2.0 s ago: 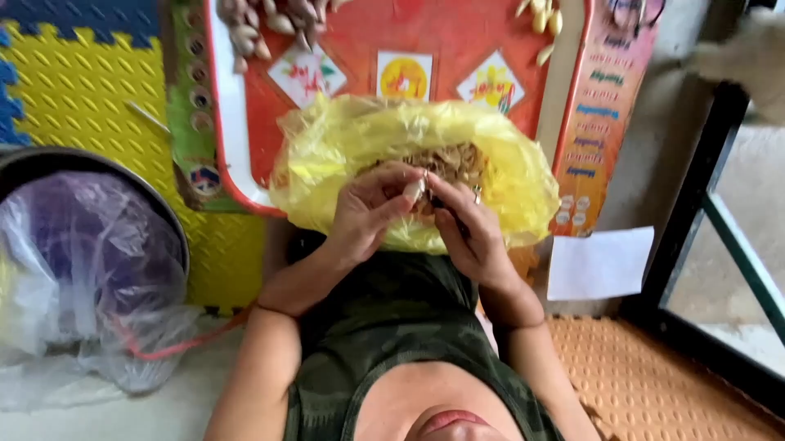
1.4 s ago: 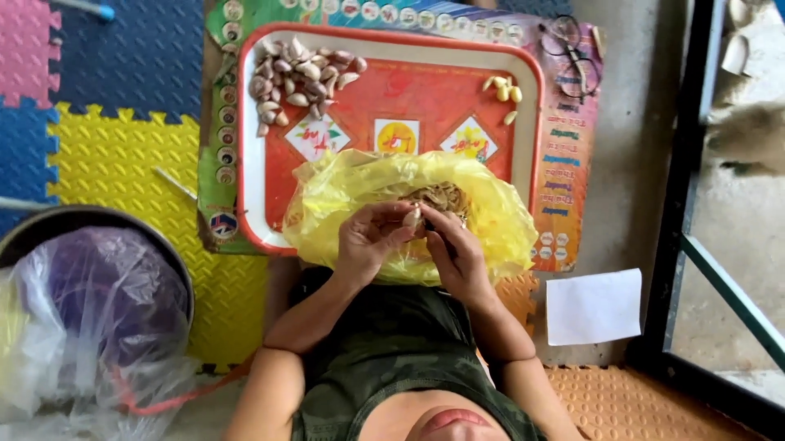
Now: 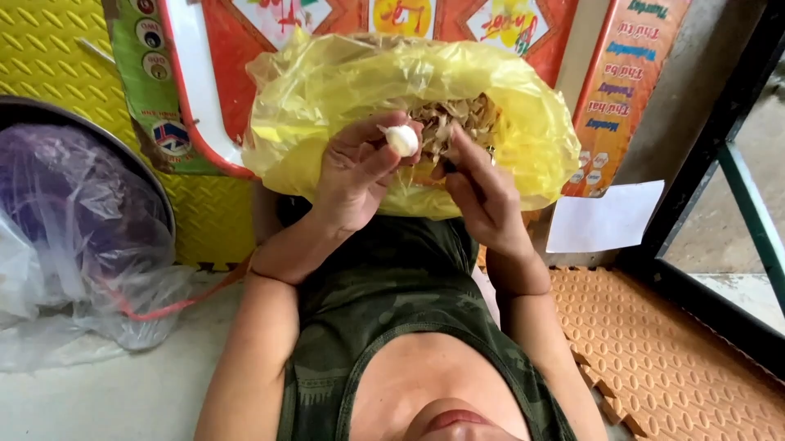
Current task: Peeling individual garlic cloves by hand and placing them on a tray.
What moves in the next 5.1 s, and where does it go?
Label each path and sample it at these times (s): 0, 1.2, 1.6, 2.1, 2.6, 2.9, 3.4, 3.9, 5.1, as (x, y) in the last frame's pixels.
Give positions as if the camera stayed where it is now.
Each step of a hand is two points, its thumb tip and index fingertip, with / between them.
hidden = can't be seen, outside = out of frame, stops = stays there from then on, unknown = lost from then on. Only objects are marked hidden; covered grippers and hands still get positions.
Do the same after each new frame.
garlic clove: (401, 140) (409, 158) (419, 171) (412, 150) (415, 159) (406, 154) (435, 184) hidden (430, 168)
small black-handled knife: (449, 164) (441, 170) (459, 148) (435, 176) (447, 172) (453, 175) (463, 168) (477, 169) (457, 188)
left hand: (394, 151)/(397, 117) (403, 165)/(406, 134) (409, 172)/(424, 114) (411, 165)/(405, 136) (414, 171)/(410, 138) (404, 165)/(401, 135) (435, 196)/(439, 176) (444, 187)/(450, 167) (433, 182)/(434, 147)
right hand: (453, 178)/(455, 131) (455, 182)/(437, 152) (470, 160)/(467, 118) (442, 190)/(434, 141) (450, 184)/(437, 149) (467, 179)/(448, 133) (475, 172)/(453, 126) (491, 164)/(455, 116) (443, 197)/(441, 162)

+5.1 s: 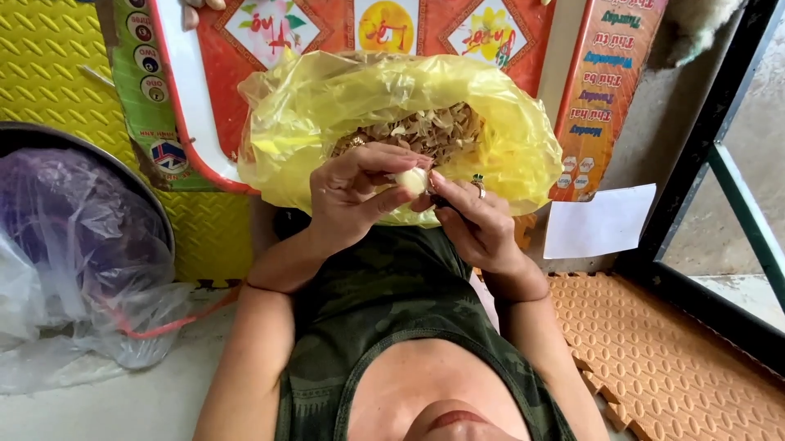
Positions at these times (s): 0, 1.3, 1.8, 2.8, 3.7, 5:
left hand: (416, 195)/(416, 162) (408, 193)/(393, 168) (410, 187)/(397, 166) (407, 196)/(403, 164) (414, 196)/(410, 175) (392, 167)/(397, 158)
right hand: (427, 209)/(422, 176) (431, 205)/(423, 171) (439, 194)/(428, 171) (442, 212)/(434, 174) (450, 213)/(437, 176) (432, 208)/(424, 165)

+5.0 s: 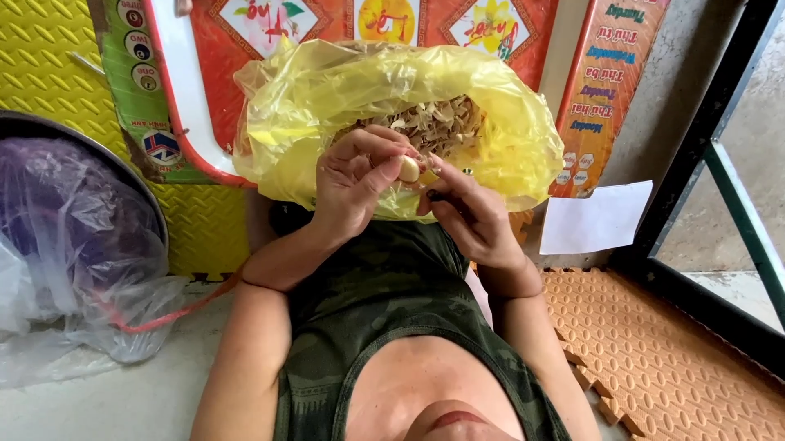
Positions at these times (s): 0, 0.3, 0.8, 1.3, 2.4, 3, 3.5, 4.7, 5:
small black-handled knife: (435, 195) (433, 195) (445, 172) (427, 188) (430, 190) (436, 186) (444, 188) (423, 191) (422, 191)
left hand: (397, 160)/(401, 152) (405, 170)/(411, 156) (399, 165)/(394, 143) (404, 172)/(399, 156) (406, 165)/(404, 151) (403, 163)/(405, 154) (406, 185)/(412, 142) (391, 174)/(397, 151) (392, 175)/(399, 156)
right hand: (436, 203)/(430, 159) (431, 202)/(419, 160) (448, 183)/(437, 149) (420, 198)/(414, 162) (431, 199)/(428, 155) (448, 191)/(435, 165) (455, 192)/(440, 169) (421, 200)/(414, 162) (418, 201)/(412, 168)

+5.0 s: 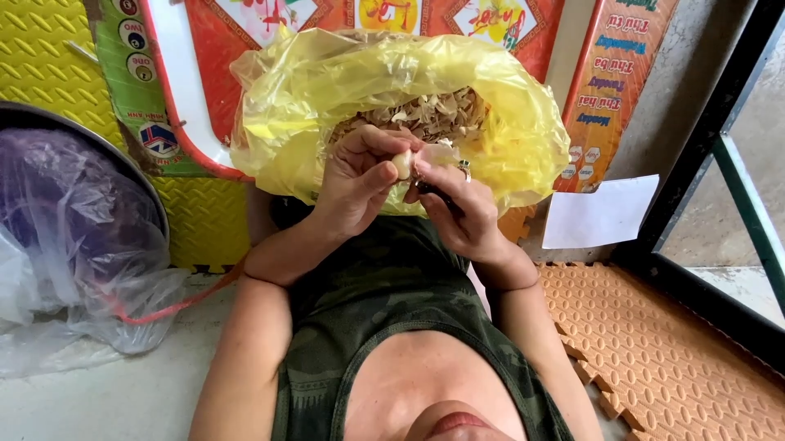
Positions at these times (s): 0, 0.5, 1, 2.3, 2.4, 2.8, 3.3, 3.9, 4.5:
garlic clove: (401, 164) (408, 164) (415, 164) (403, 167) (402, 165) (406, 171) (403, 173) (406, 177) (412, 179)
small black-handled knife: (423, 186) (435, 186) (444, 159) (424, 189) hidden hidden hidden hidden (456, 177)
left hand: (393, 169)/(401, 149) (400, 165)/(412, 143) (405, 166)/(413, 139) (400, 169)/(408, 146) (399, 167)/(407, 145) (399, 168)/(412, 146) (396, 162)/(414, 151) (402, 171)/(417, 152) (409, 189)/(414, 150)
right hand: (420, 196)/(414, 162) (441, 192)/(427, 169) (450, 170)/(444, 137) (427, 196)/(413, 168) (428, 192)/(411, 168) (433, 201)/(418, 174) (425, 199)/(407, 174) (429, 187)/(412, 166) (467, 188)/(454, 152)

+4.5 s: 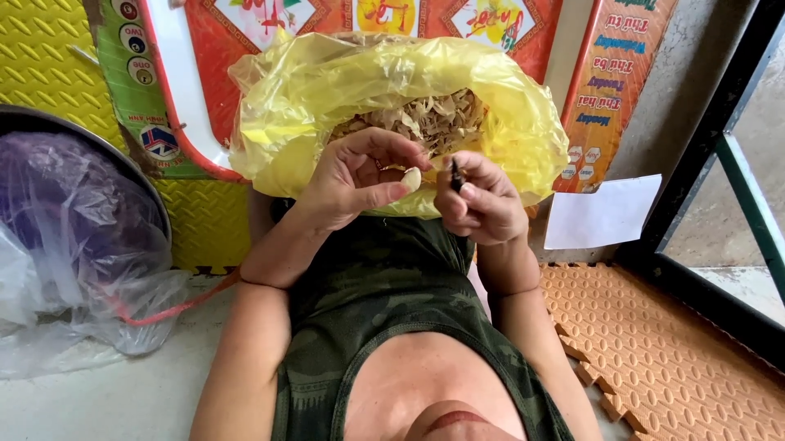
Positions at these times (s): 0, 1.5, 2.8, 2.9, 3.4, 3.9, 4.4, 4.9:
garlic clove: (411, 180) (426, 170) (416, 180) (415, 180) (410, 180) (409, 170) (397, 169) (384, 150)
small black-handled knife: (455, 178) (436, 175) (437, 188) (435, 187) (433, 184) (439, 185) (452, 167) (447, 166)
left hand: (408, 190)/(412, 151) (421, 177)/(430, 171) (417, 194)/(416, 177) (417, 193)/(415, 178) (416, 195)/(412, 170) (404, 177)/(412, 144) (383, 166)/(401, 141) (371, 152)/(391, 114)
right hand: (466, 188)/(453, 153) (445, 185)/(433, 154) (444, 198)/(428, 168) (438, 197)/(424, 163) (447, 196)/(431, 159) (450, 192)/(435, 153) (455, 183)/(454, 141) (445, 180)/(444, 126)

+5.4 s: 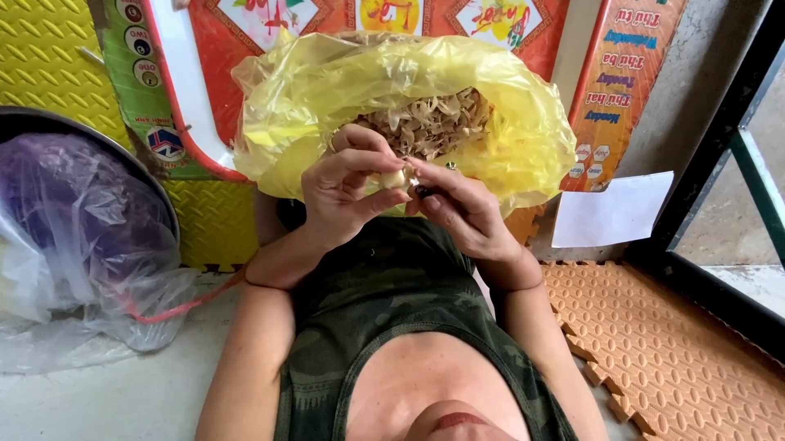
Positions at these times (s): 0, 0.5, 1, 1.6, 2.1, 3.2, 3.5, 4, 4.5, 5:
garlic clove: (394, 179) (400, 182) (403, 174) (408, 184) (405, 181) (390, 170) (413, 190) outside outside outside
small black-handled knife: (423, 191) (425, 196) (425, 194) (428, 195) (428, 190) (457, 166) (445, 153) hidden hidden hidden
left hand: (404, 194)/(399, 163) (413, 198)/(407, 171) (406, 196)/(405, 156) (414, 200)/(413, 170) (415, 194)/(413, 169) (380, 175)/(383, 150) (410, 200)/(402, 171) outside outside outside
right hand: (430, 196)/(408, 158) (437, 196)/(407, 161) (434, 200)/(416, 157) (435, 200)/(414, 168) (426, 204)/(414, 169) (437, 160)/(435, 154) (434, 165)/(437, 120) (428, 176)/(420, 144) (427, 178)/(418, 143) (423, 180)/(419, 144)

